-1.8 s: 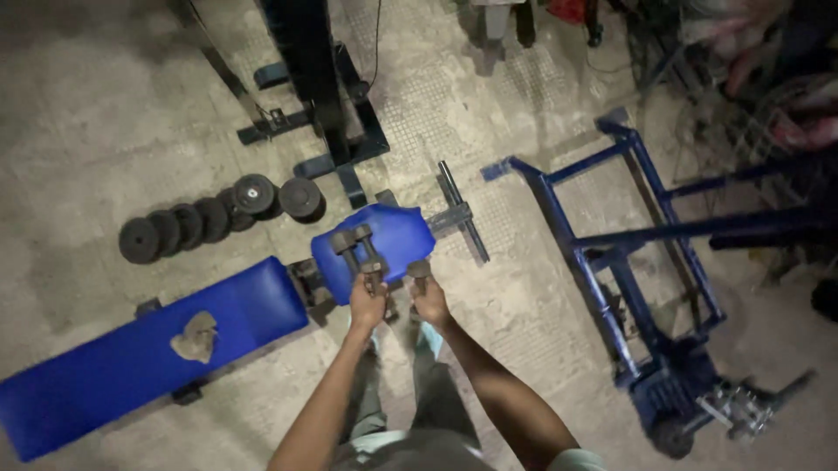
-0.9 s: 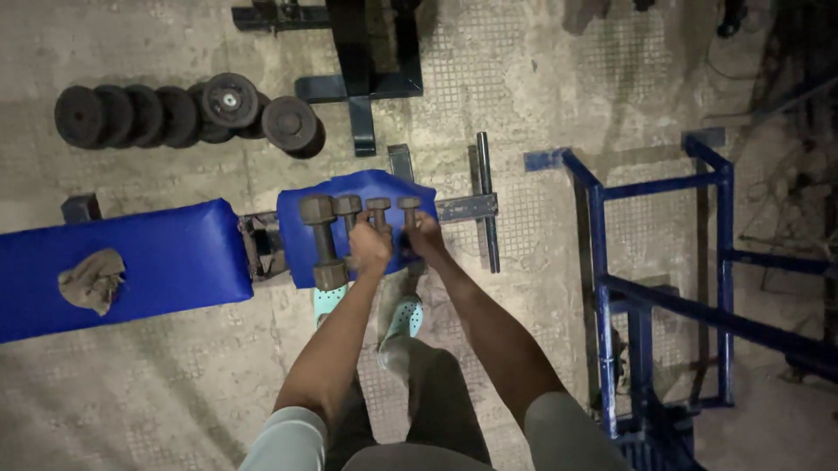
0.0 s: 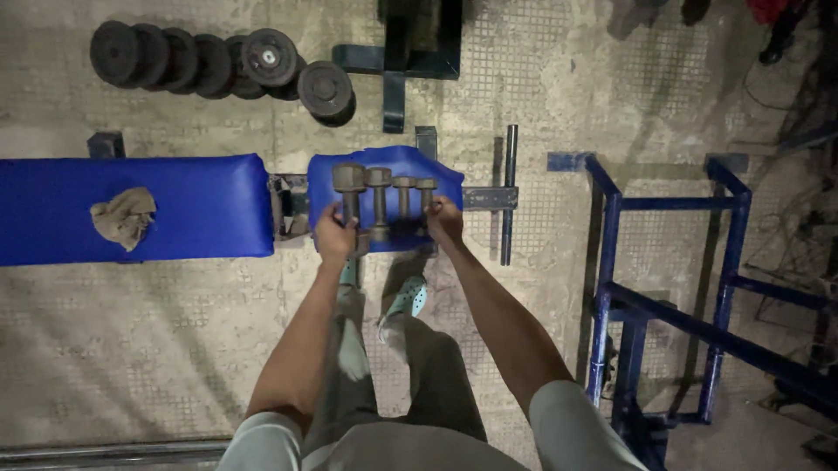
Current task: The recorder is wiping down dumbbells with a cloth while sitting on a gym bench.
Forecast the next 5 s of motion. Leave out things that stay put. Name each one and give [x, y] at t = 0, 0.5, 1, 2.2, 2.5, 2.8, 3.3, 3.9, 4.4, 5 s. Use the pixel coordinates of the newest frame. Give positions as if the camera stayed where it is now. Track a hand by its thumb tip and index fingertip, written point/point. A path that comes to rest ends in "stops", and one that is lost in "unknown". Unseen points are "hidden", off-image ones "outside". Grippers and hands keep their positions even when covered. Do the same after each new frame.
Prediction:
small gray hex dumbbell: [427, 205] [415, 228] [415, 228] [415, 228] [415, 228] hidden hidden hidden hidden hidden
beige cloth: [123, 217] [123, 217] [123, 217] [161, 284] [108, 311] outside outside outside outside outside
left hand: [354, 218]/[336, 204] [345, 234]/[322, 223] [248, 242]/[231, 233] [177, 277]/[172, 277] [104, 311]/[104, 299] outside outside outside outside outside
right hand: [424, 205]/[430, 203] [435, 217]/[445, 201] [275, 222]/[280, 211] [165, 268]/[153, 255] [108, 321]/[97, 300] outside outside outside outside outside

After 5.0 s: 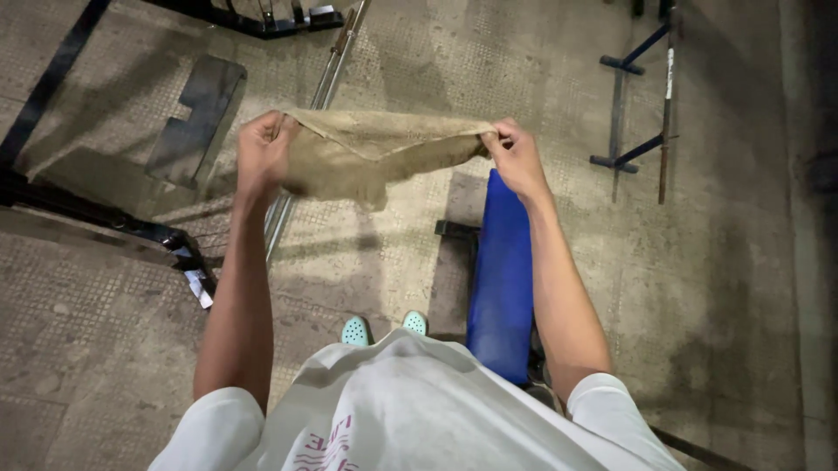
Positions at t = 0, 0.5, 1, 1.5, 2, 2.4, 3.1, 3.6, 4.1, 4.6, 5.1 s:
beige cloth: [382, 152] [408, 139] [406, 217] [405, 188] [400, 185] [423, 163] [412, 162] [425, 162] [408, 162] [409, 191] [403, 181]
left hand: [296, 119]/[300, 138] [307, 123]/[308, 118] [347, 204]/[364, 191] [328, 156]/[340, 166] [338, 189]/[343, 165] [360, 159]/[350, 152] [337, 162]/[329, 161] [347, 164]/[337, 157] [327, 143]/[324, 139] [371, 147]/[369, 153] [402, 132]/[399, 137]
right hand: [484, 133]/[482, 137] [494, 131]/[498, 136] [482, 165]/[442, 186] [470, 163]/[464, 171] [474, 165]/[470, 148] [507, 158]/[497, 145] [497, 136]/[491, 149] [510, 130]/[515, 131] [504, 147]/[504, 146] [458, 144]/[472, 154] [410, 145]/[407, 135]

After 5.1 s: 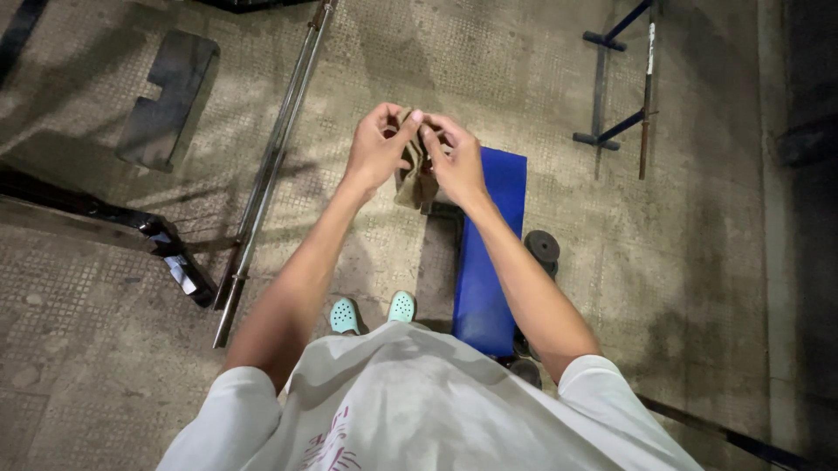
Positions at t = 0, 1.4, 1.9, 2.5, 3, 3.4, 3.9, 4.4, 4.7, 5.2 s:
beige cloth: [415, 166] [581, 206] [645, 275] [651, 274] [732, 268] [734, 271] [744, 251] [740, 295] [748, 305] [758, 305]
left hand: [417, 116]/[413, 122] [526, 194]/[528, 180] [616, 217]/[624, 220] [669, 248]/[688, 248] [755, 251]/[795, 230] [757, 250]/[783, 238] [814, 237]/[826, 273] [803, 291]/[784, 290] [805, 301]/[783, 297] [794, 297]/[768, 289]
right hand: [424, 129]/[420, 120] [648, 187]/[646, 185] [726, 321]/[726, 311] [695, 280]/[712, 268] [765, 291]/[767, 277] [756, 281]/[759, 271] [771, 268]/[782, 277] [762, 336]/[737, 321] [752, 320]/[751, 325] [779, 394]/[782, 401]

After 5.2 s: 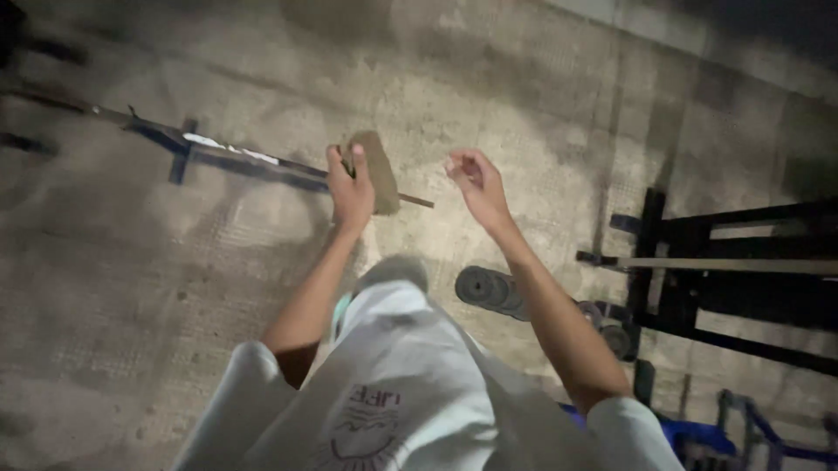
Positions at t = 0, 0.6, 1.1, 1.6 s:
beige cloth: [373, 171] [423, 157] [450, 159] [462, 187]
left hand: [362, 155]/[351, 155] [401, 140]/[382, 138] [432, 153]/[418, 153] [449, 178]/[431, 179]
right hand: [449, 168]/[450, 158] [435, 150]/[431, 135] [460, 150]/[454, 128] [474, 180]/[471, 157]

